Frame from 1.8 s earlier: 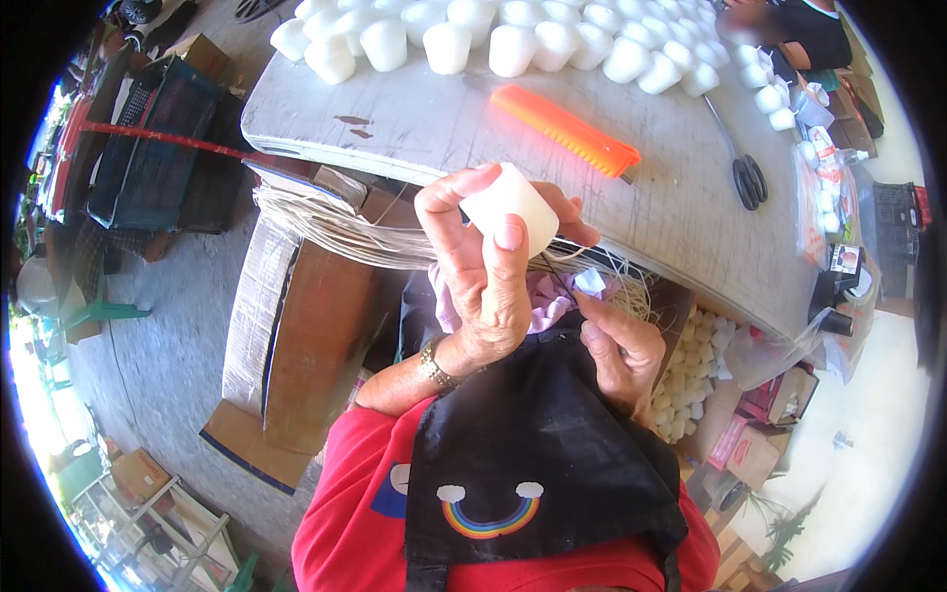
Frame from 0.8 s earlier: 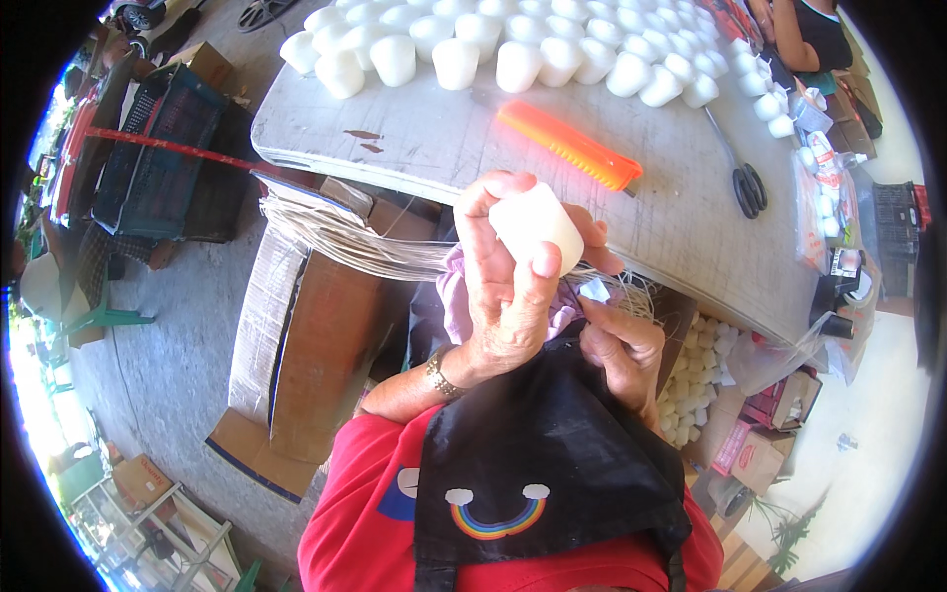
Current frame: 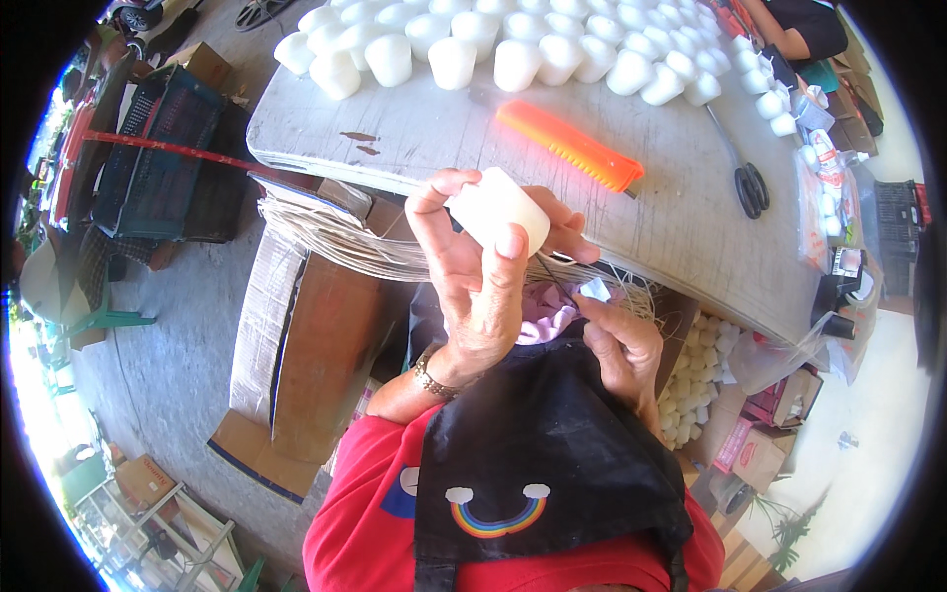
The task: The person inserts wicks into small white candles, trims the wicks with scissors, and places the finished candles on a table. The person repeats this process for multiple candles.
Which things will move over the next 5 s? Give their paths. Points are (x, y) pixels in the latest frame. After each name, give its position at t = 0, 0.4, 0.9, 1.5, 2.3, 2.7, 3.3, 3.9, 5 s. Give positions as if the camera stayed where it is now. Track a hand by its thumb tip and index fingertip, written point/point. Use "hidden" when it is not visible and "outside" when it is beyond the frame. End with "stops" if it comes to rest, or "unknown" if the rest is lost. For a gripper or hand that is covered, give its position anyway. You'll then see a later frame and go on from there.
small white candle: (499, 212) (503, 210) (518, 218) (560, 274) (582, 320) (581, 295) (584, 294) (576, 283) (566, 292)
black-handled scissors: (738, 164) (738, 164) (738, 164) (738, 164) (713, 382) (679, 406) (704, 385) (772, 468) (672, 352)
thin dark metal rod: (556, 281) (568, 290) (689, 219) (702, 217) stops
left hand: (518, 239)/(473, 170) (502, 233)/(472, 171) (553, 241)/(502, 153) (595, 284)/(580, 252) (601, 315)/(597, 304) (605, 316)/(595, 294) (609, 305)/(599, 292) (604, 296)/(598, 279) (589, 285)/(580, 274)
right hand: (584, 327)/(577, 302) (602, 328)/(596, 304) (721, 260)/(714, 248) (734, 162)/(741, 137) (715, 370)/(729, 320) (740, 384)/(746, 318) (736, 343)/(717, 297) (754, 381)/(749, 322) (680, 346)/(692, 288)

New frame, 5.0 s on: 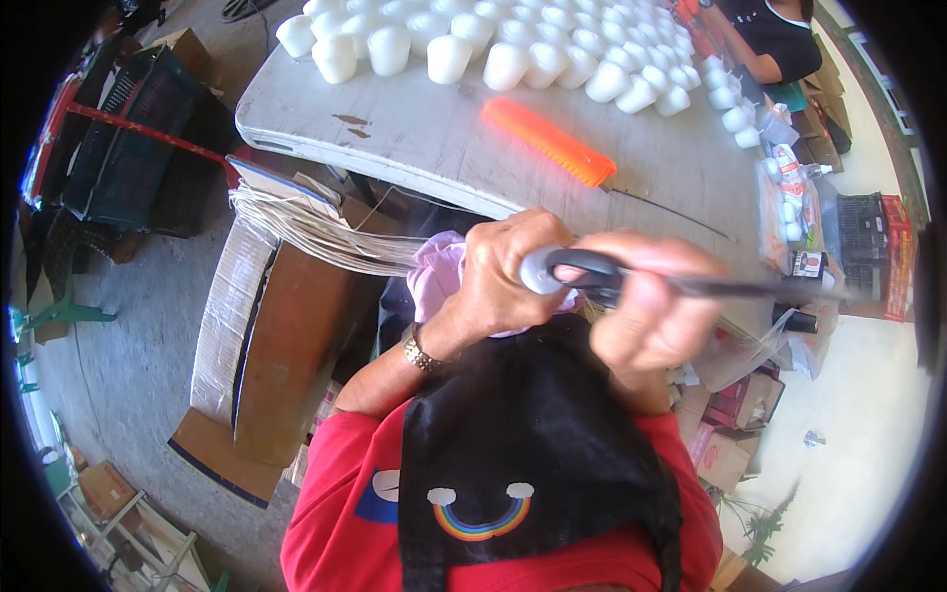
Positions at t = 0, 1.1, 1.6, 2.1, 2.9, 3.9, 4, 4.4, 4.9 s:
small white candle: (542, 271) (545, 249) (507, 279) (403, 293) (393, 266) (432, 271) (433, 270) (433, 269) (441, 279)
black-handled scissors: (666, 283) (722, 343) (605, 269) (566, 315) (518, 315) (508, 293) (508, 294) (508, 292) (672, 201)
white wick string: hidden hidden (498, 219) (434, 222) (455, 216) (483, 236) (482, 236) (493, 239) (508, 224)
left hand: (563, 266)/(556, 253) (571, 257)/(562, 241) (506, 294)/(516, 249) (411, 297)/(402, 269) (335, 237)/(453, 201) (400, 252)/(492, 217) (397, 251)/(492, 220) (405, 247)/(494, 215) (408, 260)/(493, 235)
right hand: (667, 291)/(671, 247) (692, 317)/(684, 271) (585, 292)/(573, 270) (581, 362)/(531, 334) (542, 382)/(518, 315) (512, 354)/(496, 285) (511, 353)/(495, 284) (507, 351)/(499, 291) (686, 241)/(697, 215)

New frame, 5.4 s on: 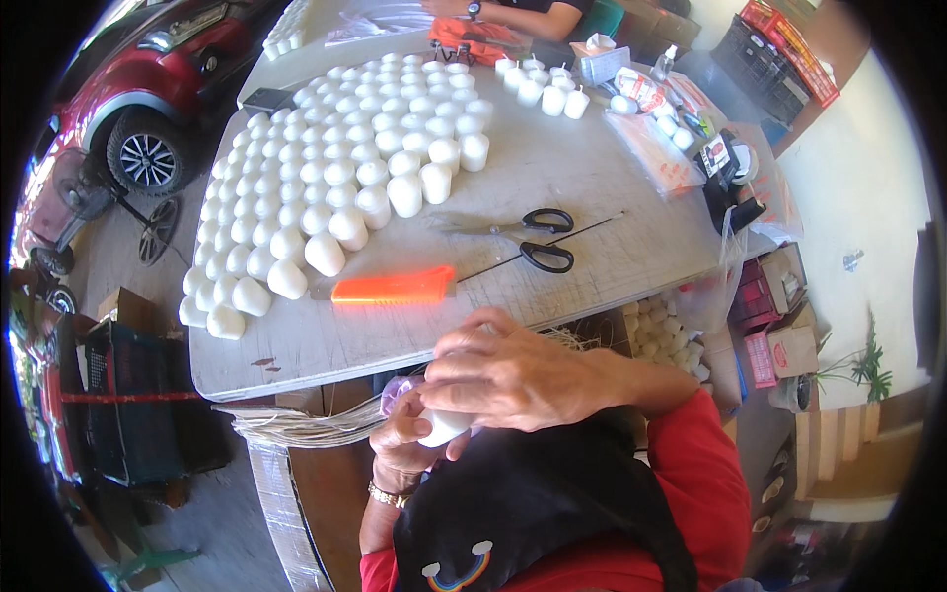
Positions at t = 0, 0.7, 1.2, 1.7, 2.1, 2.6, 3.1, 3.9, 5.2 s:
small white candle: (442, 425) (491, 326) (596, 117) hidden hidden hidden hidden hidden hidden
small white candle: (225, 323) (225, 323) (225, 323) (225, 323) (225, 323) (225, 323) (285, 359) (394, 391) (379, 389)
white wick string: (427, 367) (453, 358) (452, 365) (449, 375) (473, 371) (439, 379) (414, 393) (409, 392) (594, 315)
left hand: (408, 433)/(464, 385) (418, 414)/(479, 364) (409, 422)/(469, 383) (465, 431)/(471, 410) (476, 409)/(478, 399) (293, 357)/(265, 349) (312, 352)/(255, 344) (410, 398)/(374, 367) (406, 398)/(365, 366)
right hand: (476, 422)/(437, 398) (517, 351)/(484, 296) (604, 120)/(607, 103) (584, 86)/(588, 84) (483, 363)/(459, 352) (446, 371)/(441, 366) (425, 390)/(413, 385) (427, 389)/(408, 386) (611, 236)/(596, 212)

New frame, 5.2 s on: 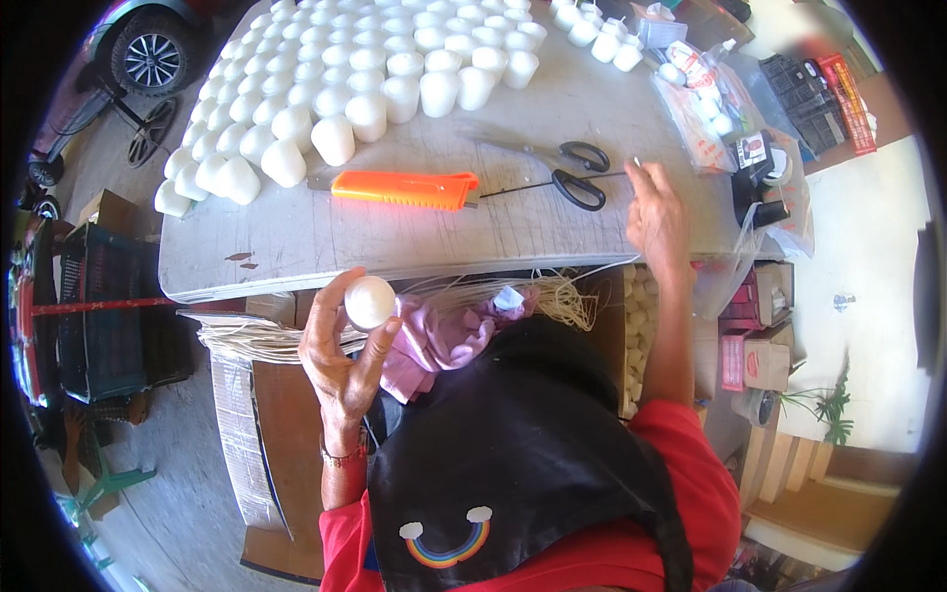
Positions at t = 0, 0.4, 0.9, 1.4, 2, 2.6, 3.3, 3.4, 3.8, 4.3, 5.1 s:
small white candle: (368, 302) (398, 300) (361, 305) (294, 336) (287, 334) (264, 335) (240, 346) (265, 331) (344, 306) (388, 316) (369, 315)
thin dark metal rod: (559, 182) (544, 200) (550, 212) (395, 334) (407, 343) (383, 349) (631, 115) (649, 118) (633, 143) stops
white wick string: (607, 266) (604, 299) (607, 320) hidden hidden hidden (609, 265) (624, 267) (609, 264) (416, 319) (412, 313)
left hand: (397, 316)/(355, 273) (424, 322)/(383, 274) (346, 317)/(347, 276) (259, 298)/(296, 311) (256, 307)/(273, 296) (236, 315)/(225, 274) (204, 343)/(215, 320) (227, 323)/(248, 302) (299, 293)/(330, 276) (343, 289)/(389, 272) (344, 298)/(374, 273)
right hand: (641, 191)/(631, 163) (615, 264)/(631, 239) (624, 293)/(620, 278) (545, 360)/(495, 359) (554, 373)/(495, 361) (507, 371)/(449, 362) (649, 185)/(646, 157) (665, 171)/(664, 150) (644, 185)/(638, 168) (438, 308)/(422, 307) (425, 302)/(423, 304)

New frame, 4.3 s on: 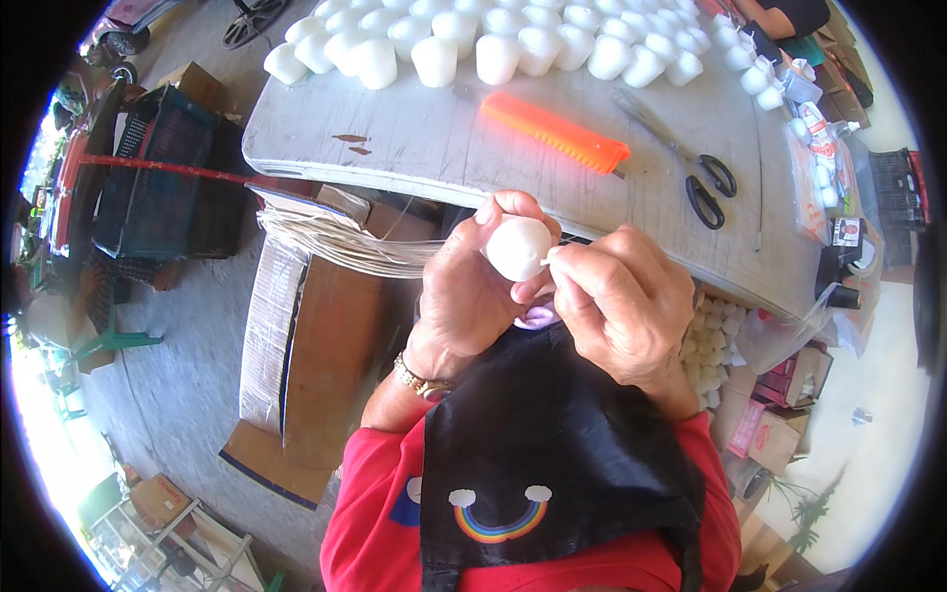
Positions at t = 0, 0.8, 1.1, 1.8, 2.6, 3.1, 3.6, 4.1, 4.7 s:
small white candle: (519, 249) (498, 241) (495, 241) (486, 245) (483, 236) (484, 231) (491, 230) (515, 240) hidden
white wick string: (547, 262) (538, 255) (540, 253) (537, 253) (545, 247) (541, 238) (556, 246) (549, 236) (590, 237)
left hand: (476, 204)/(530, 205) (475, 214)/(508, 201) (488, 215)/(509, 205) (478, 223)/(504, 210) (502, 239)/(485, 195) (507, 236)/(487, 193) (515, 233)/(498, 197) (538, 265)/(518, 181) (553, 255)/(566, 274)
right hand: (569, 259)/(565, 251) (553, 249)/(557, 250) (561, 238)/(557, 251) (547, 257)/(552, 245) (562, 252)/(565, 237) (566, 255)/(556, 228) (569, 257)/(573, 244) (566, 241)/(563, 222) (628, 204)/(633, 193)

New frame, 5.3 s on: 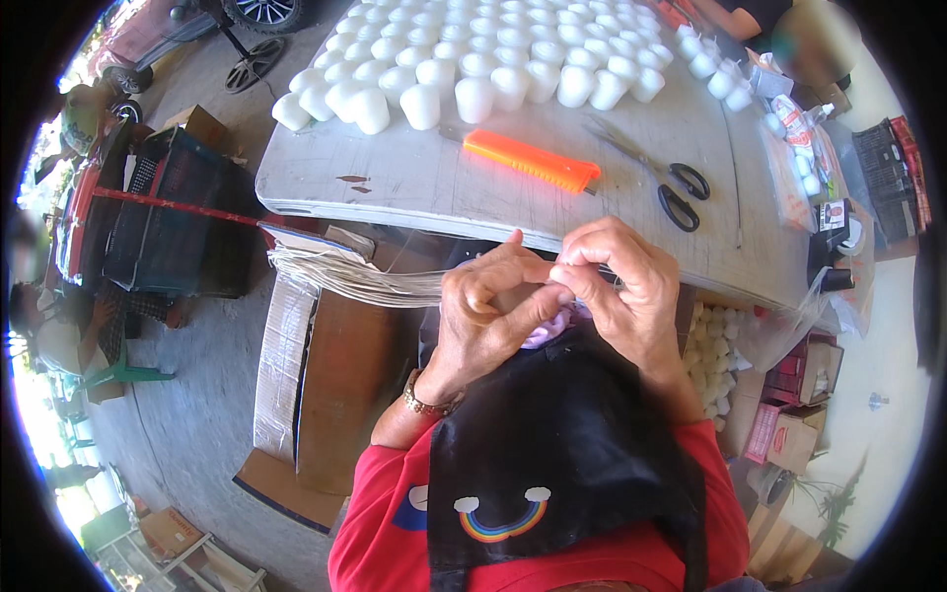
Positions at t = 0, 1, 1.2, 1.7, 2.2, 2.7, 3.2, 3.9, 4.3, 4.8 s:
small white candle: hidden hidden (493, 274) (487, 279) (491, 275) (495, 270) (500, 265) (480, 258) (489, 258) (492, 254)
white wick string: (556, 266) (540, 242) (535, 241) (532, 242) (554, 261) (573, 259) (570, 269) (566, 285) (552, 293) (552, 277)
left hand: (559, 292)/(559, 273) (528, 253)/(526, 240) (525, 251)/(516, 242) (524, 253)/(519, 252) (537, 277)/(544, 261) (525, 264)/(540, 245) (571, 278)/(525, 200) (543, 252)/(505, 229) (548, 243)/(518, 238) (538, 237)/(515, 236)
right hand: (556, 263)/(576, 255) (552, 244)/(548, 234) (547, 244)/(549, 231) (539, 250)/(543, 237) (552, 258)/(566, 251) (589, 257)/(594, 250) (539, 279)/(523, 270) (618, 252)/(600, 278) (590, 243)/(577, 270) (571, 247)/(552, 268)

